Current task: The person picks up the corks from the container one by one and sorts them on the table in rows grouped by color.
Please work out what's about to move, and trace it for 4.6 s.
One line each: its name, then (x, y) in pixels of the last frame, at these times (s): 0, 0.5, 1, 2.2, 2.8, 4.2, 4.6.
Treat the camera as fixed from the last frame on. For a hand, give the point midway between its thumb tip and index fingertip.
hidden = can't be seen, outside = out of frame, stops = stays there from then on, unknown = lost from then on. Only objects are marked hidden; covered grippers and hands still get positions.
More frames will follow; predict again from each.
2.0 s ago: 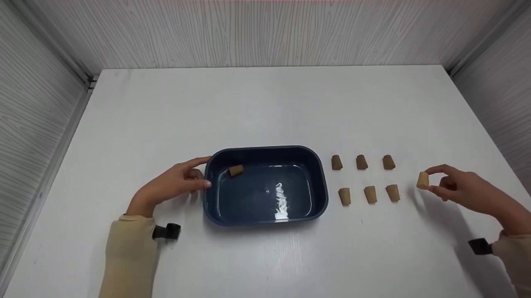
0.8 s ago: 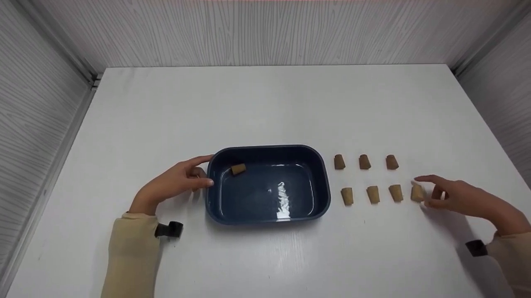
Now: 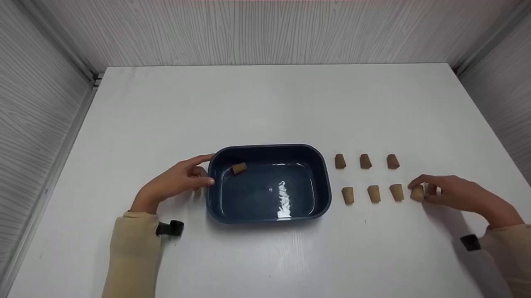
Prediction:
right hand: (414, 190) (419, 191) (422, 190) (420, 190) (421, 191) (384, 166) (358, 160)

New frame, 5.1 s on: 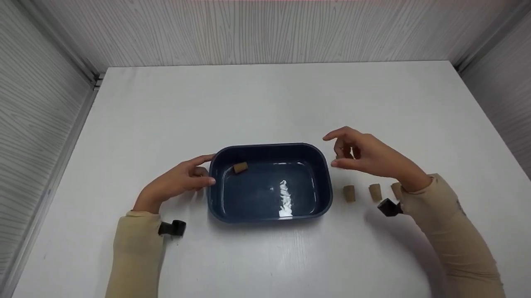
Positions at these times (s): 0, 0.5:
right hand: (325, 148) (299, 142)

